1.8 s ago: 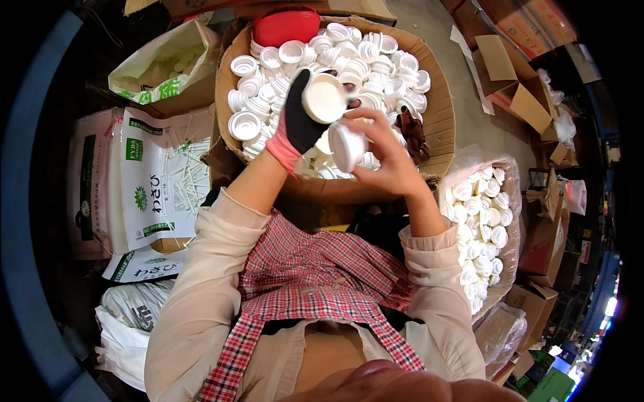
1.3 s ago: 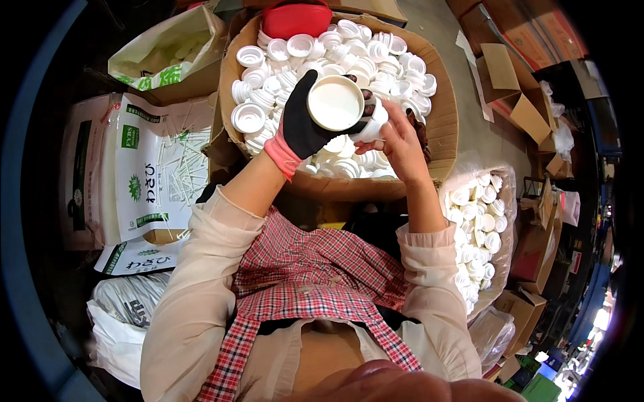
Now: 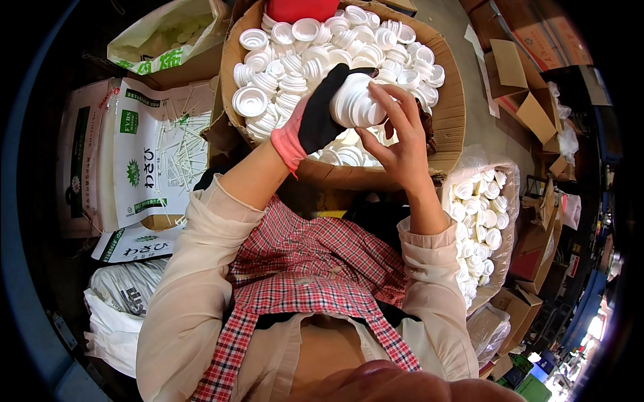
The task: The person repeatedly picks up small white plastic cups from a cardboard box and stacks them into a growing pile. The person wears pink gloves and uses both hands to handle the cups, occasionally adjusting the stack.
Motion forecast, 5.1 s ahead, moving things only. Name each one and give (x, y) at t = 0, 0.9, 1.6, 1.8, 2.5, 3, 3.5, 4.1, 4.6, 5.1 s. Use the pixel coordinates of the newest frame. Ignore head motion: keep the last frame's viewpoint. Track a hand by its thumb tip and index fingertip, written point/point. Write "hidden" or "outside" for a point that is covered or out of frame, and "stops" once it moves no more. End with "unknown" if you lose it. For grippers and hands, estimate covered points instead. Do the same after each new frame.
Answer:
cream plastic lid: (344, 97) (427, 131) hidden hidden hidden hidden hidden hidden hidden hidden
white ribbed plastic cup: (359, 102) (430, 132) hidden hidden hidden hidden hidden hidden hidden hidden
cream plastic lid: hidden hidden hidden hidden (264, 43) (318, 61) (356, 80) (336, 86) (346, 97) (349, 96)
white ribbed plastic cup: hidden hidden hidden hidden hidden (368, 98) (365, 125) (389, 98) (361, 101) (362, 102)
left hand: (363, 115)/(368, 77) (374, 101)/(382, 79) (335, 76)/(344, 69) (343, 82)/(343, 78) (263, 50)/(263, 33) (319, 77)/(323, 55) (328, 60)/(351, 47) (306, 53)/(360, 60) (345, 74)/(372, 73) (352, 83)/(371, 75)
right hand: (363, 132)/(372, 88) (428, 144)/(441, 118) (400, 130)/(403, 124) (352, 125)/(355, 124) (291, 98)/(299, 99) (386, 109)/(387, 80) (361, 150)/(360, 101) (378, 125)/(398, 81) (360, 126)/(373, 84) (363, 128)/(368, 87)

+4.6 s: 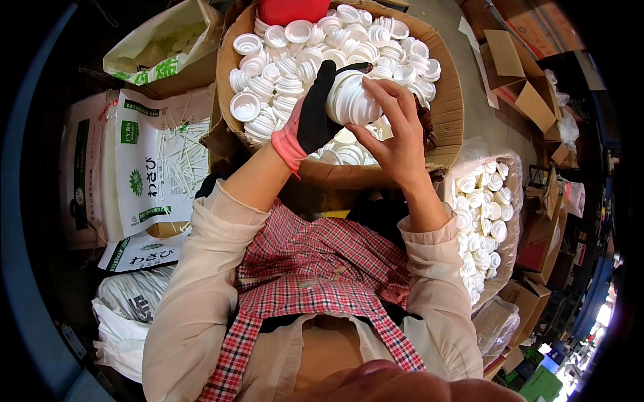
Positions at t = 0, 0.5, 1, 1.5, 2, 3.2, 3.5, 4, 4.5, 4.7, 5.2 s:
cream plastic lid: (341, 96) (344, 96) (365, 106) (457, 140) hidden hidden hidden hidden hidden hidden hidden
white ribbed plastic cup: (356, 99) (357, 101) (376, 111) (459, 142) hidden hidden hidden hidden hidden hidden hidden
cream plastic lid: hidden hidden hidden hidden hidden (262, 65) (282, 73) (334, 78) (348, 100) (347, 99) (363, 106)
white ribbed plastic cup: hidden hidden hidden hidden hidden hidden (334, 98) (400, 90) (362, 102) (359, 102) (375, 111)
left hand: (338, 74)/(366, 71) (346, 83)/(365, 73) (381, 129)/(381, 84) (354, 90)/(364, 71) (325, 75)/(334, 66) (217, 43)/(281, 31) (240, 42)/(307, 39) (347, 92)/(343, 55) (361, 96)/(370, 77) (353, 91)/(370, 75) (384, 129)/(386, 84)
right hand: (357, 125)/(366, 83) (360, 127)/(361, 85) (412, 79)/(374, 86) (452, 150)/(467, 139) (464, 152)/(468, 153) (310, 141)/(314, 139) (346, 105)/(351, 105) (397, 120)/(412, 78) (368, 127)/(371, 89) (366, 126)/(368, 89) (412, 80)/(379, 86)

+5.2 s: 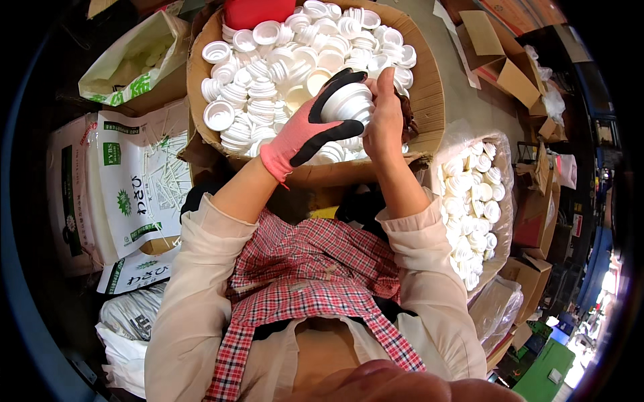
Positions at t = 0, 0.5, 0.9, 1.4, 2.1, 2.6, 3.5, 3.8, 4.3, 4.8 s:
cream plastic lid: (338, 103) (372, 117) hidden hidden hidden hidden hidden hidden hidden hidden
white ribbed plastic cup: (350, 107) (375, 120) (444, 195) hidden hidden hidden hidden hidden hidden hidden
cream plastic lid: hidden hidden hidden hidden (261, 77) (273, 71) (321, 90) (324, 95) (318, 95) (337, 101)
white ribbed plastic cup: hidden hidden hidden hidden hidden (365, 89) (354, 100) (340, 97) (333, 96) (348, 104)
left hand: (360, 125)/(359, 78) (346, 110)/(351, 79) (334, 109)/(345, 89) (295, 71)/(306, 62) (265, 93)/(264, 76) (302, 99)/(275, 54) (340, 108)/(341, 74) (343, 111)/(344, 71) (337, 113)/(335, 68) (355, 121)/(352, 79)
right hand: (387, 71)/(353, 80) (386, 127)/(387, 97) (445, 189)/(459, 191) (344, 121)/(350, 115) (315, 142)/(318, 131) (373, 95)/(371, 68) (346, 128)/(362, 76) (340, 125)/(347, 79) (336, 125)/(339, 78) (377, 71)/(348, 80)

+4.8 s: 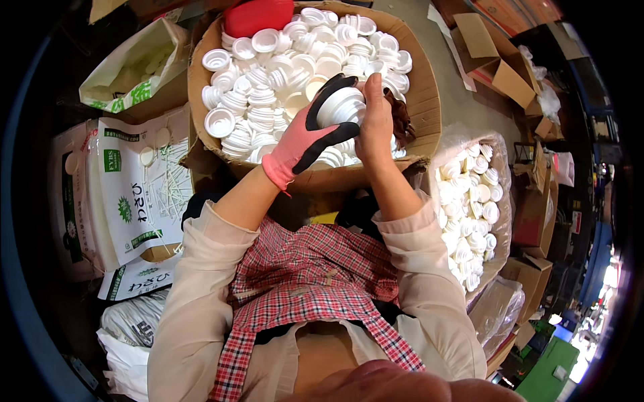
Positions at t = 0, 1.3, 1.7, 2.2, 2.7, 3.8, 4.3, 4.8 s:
cream plastic lid: hidden hidden hidden (259, 72) (268, 79) (310, 96) (311, 93) (326, 111)
white ribbed plastic cup: hidden hidden hidden hidden (320, 96) (325, 98) (323, 99) (337, 113)
left hand: (353, 125)/(348, 85) (285, 76)/(296, 66) (262, 72)/(273, 63) (213, 57)/(266, 47) (271, 82)/(275, 53) (335, 108)/(331, 67) (334, 103)/(333, 61) (334, 130)/(327, 88)
right hand: (373, 77)/(344, 86) (353, 109)/(356, 95) (312, 100)/(334, 71) (297, 136)/(300, 122) (344, 98)/(343, 88) (329, 126)/(326, 86) (325, 124)/(330, 82) (367, 70)/(332, 84)

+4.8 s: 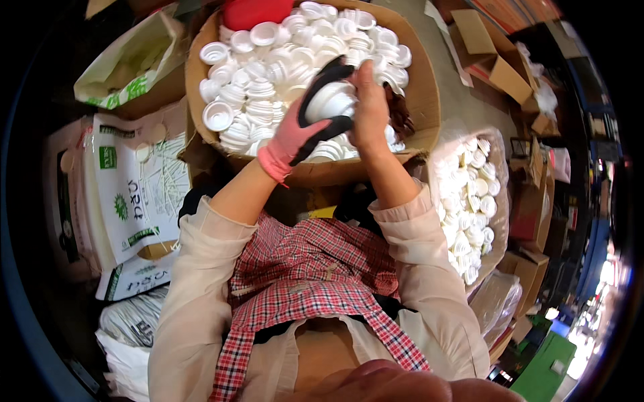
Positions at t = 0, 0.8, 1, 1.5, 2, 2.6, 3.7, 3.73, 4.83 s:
cream plastic lid: hidden hidden hidden hidden (289, 84) (294, 73) (317, 92) (315, 92) (335, 105)
white ribbed plastic cup: hidden hidden hidden hidden (347, 88) (386, 77) (331, 94) (331, 94) (347, 108)
left hand: (333, 123)/(325, 81) (305, 87)/(313, 75) (286, 76)/(294, 65) (267, 70)/(275, 64) (245, 59)/(288, 51) (260, 62)/(301, 42) (342, 111)/(338, 68) (341, 109)/(337, 67) (351, 128)/(349, 76)
right hand: (366, 62)/(330, 76) (475, 163)/(484, 172) (430, 111)/(432, 104) (339, 84)/(337, 76) (351, 86)/(360, 84) (414, 85)/(400, 53) (337, 124)/(339, 95) (337, 124)/(338, 95) (381, 68)/(345, 86)

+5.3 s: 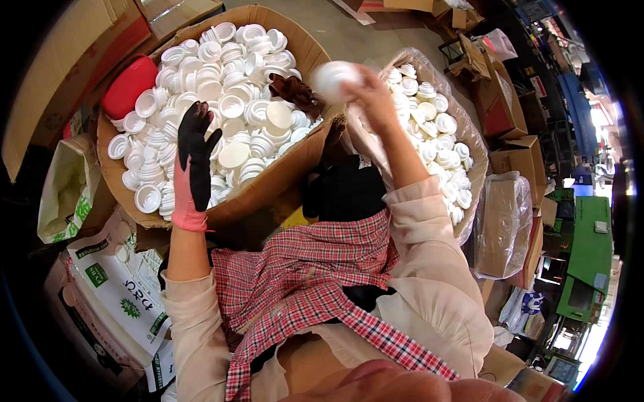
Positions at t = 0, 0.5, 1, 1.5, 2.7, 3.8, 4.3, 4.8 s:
cream plastic lid: hidden hidden hidden (198, 141) (178, 137) (188, 143) (190, 141) (214, 130)
white ribbed plastic cup: hidden hidden hidden hidden (220, 110) (194, 139) (194, 138) (224, 124)
left hand: (191, 138)/(195, 109) (179, 139)/(182, 122) (160, 139)/(169, 123) (197, 143)/(204, 126) (201, 149)/(168, 114) (182, 133)/(195, 108) (179, 129)/(198, 112) (225, 146)/(210, 126)
right hand: (339, 91)/(345, 74) (396, 91)/(404, 87) (293, 125)/(277, 104) (248, 101)/(249, 90) (236, 134)/(218, 90) (209, 155)/(185, 125) (209, 154)/(185, 125) (214, 91)/(210, 96)

